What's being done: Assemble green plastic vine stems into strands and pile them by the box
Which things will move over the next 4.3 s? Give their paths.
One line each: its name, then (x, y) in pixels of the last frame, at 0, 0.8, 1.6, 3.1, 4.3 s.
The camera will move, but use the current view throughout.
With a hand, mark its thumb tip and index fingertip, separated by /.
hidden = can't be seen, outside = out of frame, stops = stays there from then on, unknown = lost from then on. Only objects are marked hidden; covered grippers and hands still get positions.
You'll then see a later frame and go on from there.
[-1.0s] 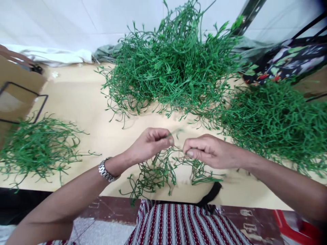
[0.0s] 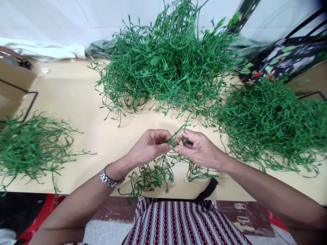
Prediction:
long branched green plastic vine stem: (163, 155) (171, 164) (166, 152) (166, 159) (165, 156)
small bunch of green plastic sprigs: (186, 142) (190, 159) (184, 139) (193, 149) (186, 145)
left hand: (175, 148)/(170, 148) (173, 168)/(169, 173) (179, 140)/(172, 139) (175, 154)/(175, 165) (176, 148)/(171, 142)
right hand: (174, 149)/(178, 147) (186, 164)/(190, 170) (176, 139)/(174, 140) (178, 157)/(190, 159) (173, 149)/(175, 151)

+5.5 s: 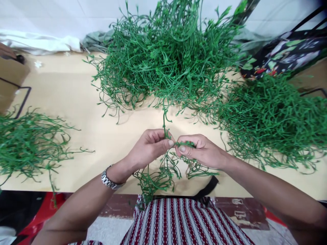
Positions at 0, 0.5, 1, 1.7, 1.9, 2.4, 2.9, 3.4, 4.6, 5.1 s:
long branched green plastic vine stem: (166, 152) (166, 153) (165, 155) (166, 152) (167, 153) (166, 154) (166, 155) (166, 154) hidden (163, 139)
small bunch of green plastic sprigs: (188, 144) (187, 145) (186, 145) (189, 143) (189, 142) (185, 143) (191, 142) (184, 144) (279, 137) hidden
left hand: (181, 142)/(175, 148) (175, 144)/(174, 149) (178, 145)/(176, 146) (179, 139)/(182, 133) (180, 139)/(183, 134) (175, 141)/(174, 144) (179, 141)/(176, 143) (176, 139)/(176, 141) unknown
right hand: (177, 149)/(179, 157) (177, 151)/(177, 160) (174, 149)/(170, 151) (174, 145)/(176, 143) (175, 144)/(180, 146) (183, 144)/(179, 144) (180, 142)/(176, 133) (174, 145)/(180, 153) (274, 130)/(262, 136) unknown

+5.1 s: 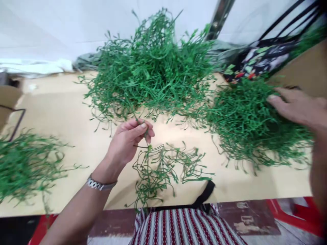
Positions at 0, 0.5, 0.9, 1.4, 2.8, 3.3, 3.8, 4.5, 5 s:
long branched green plastic vine stem: (149, 151) (143, 152) (173, 107) (193, 118) (208, 171) (190, 192) (182, 195) (178, 180) (164, 162)
left hand: (150, 126)/(150, 128) (146, 128)/(147, 133) (138, 124)/(142, 123) (154, 152)/(156, 153) (162, 160)/(163, 153) (145, 164)/(155, 164) (148, 166)/(159, 169) (158, 156)/(161, 158) (157, 155)/(158, 161)

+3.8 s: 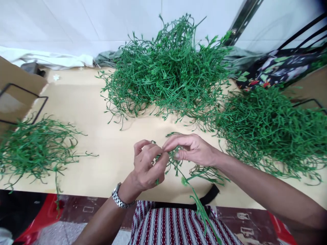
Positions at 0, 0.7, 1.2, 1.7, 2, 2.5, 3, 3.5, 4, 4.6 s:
long branched green plastic vine stem: (190, 188) (186, 175) (172, 158) (176, 169) (175, 166) (167, 175) (179, 175) (178, 168) (175, 174) (186, 174)
left hand: (159, 159)/(170, 162) (169, 150)/(171, 153) (166, 151)/(166, 156) (166, 164)/(169, 174) (167, 154)/(168, 162) (164, 164)/(165, 177) (169, 150)/(171, 150) (165, 152)/(168, 150) (169, 155)/(173, 149) (169, 154)/(173, 155)
right hand: (171, 157)/(163, 153) (171, 150)/(171, 151) (172, 150)/(173, 151) (178, 160)/(185, 168) (170, 155)/(170, 158) (192, 165)/(198, 176) (170, 154)/(166, 155) (169, 151)/(171, 152) (172, 156)/(176, 160) (171, 152)/(168, 146)

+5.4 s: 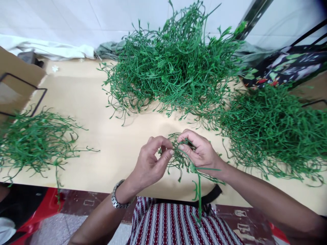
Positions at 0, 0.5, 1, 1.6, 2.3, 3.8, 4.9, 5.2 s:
long branched green plastic vine stem: (196, 174) (197, 173) (202, 173) (179, 156) (180, 167) (186, 161) (167, 162) (162, 152)
small bunch of green plastic sprigs: (188, 144) (186, 144) (185, 142) (187, 144) (183, 149) (191, 145) (177, 165) (179, 177)
left hand: (173, 150)/(173, 151) (171, 150)/(170, 152) (166, 152)/(170, 156) (166, 153)/(172, 159) (173, 151)/(173, 158) (156, 143)/(163, 138) (167, 148)/(166, 155) (165, 147)/(163, 156)
right hand: (178, 146)/(178, 145) (178, 147)/(174, 145) (175, 148)/(177, 150) (180, 153)/(177, 152) (178, 151)/(178, 154) (182, 147)/(180, 156) (172, 167)/(169, 171) (178, 178)/(180, 184)

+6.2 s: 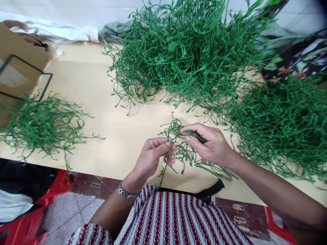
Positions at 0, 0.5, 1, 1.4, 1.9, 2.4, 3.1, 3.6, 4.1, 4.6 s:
long branched green plastic vine stem: (168, 148) (169, 150) (169, 152) (170, 151) (171, 155) (169, 161) (165, 150) (170, 153) (171, 163) (158, 142)
small bunch of green plastic sprigs: (195, 136) (187, 143) (185, 146) (184, 146) (185, 152) (185, 156) (184, 144) (185, 157) (185, 169) (218, 127)
left hand: (173, 144)/(177, 151) (177, 146)/(174, 155) (176, 149)/(172, 155) (177, 153)/(168, 158) (179, 159)/(169, 165) (180, 164)/(171, 168) (174, 150)/(168, 156) (173, 158)/(167, 161) (169, 167)/(166, 169) (170, 142)/(163, 149)
right hand: (185, 138)/(179, 133) (180, 146)/(174, 143) (178, 151)/(178, 154) (177, 152)/(180, 155) (179, 157)/(186, 159) (181, 163)/(185, 166) (178, 149)/(177, 150) (187, 154)/(186, 159) (191, 165)/(191, 171) (206, 134)/(202, 139)

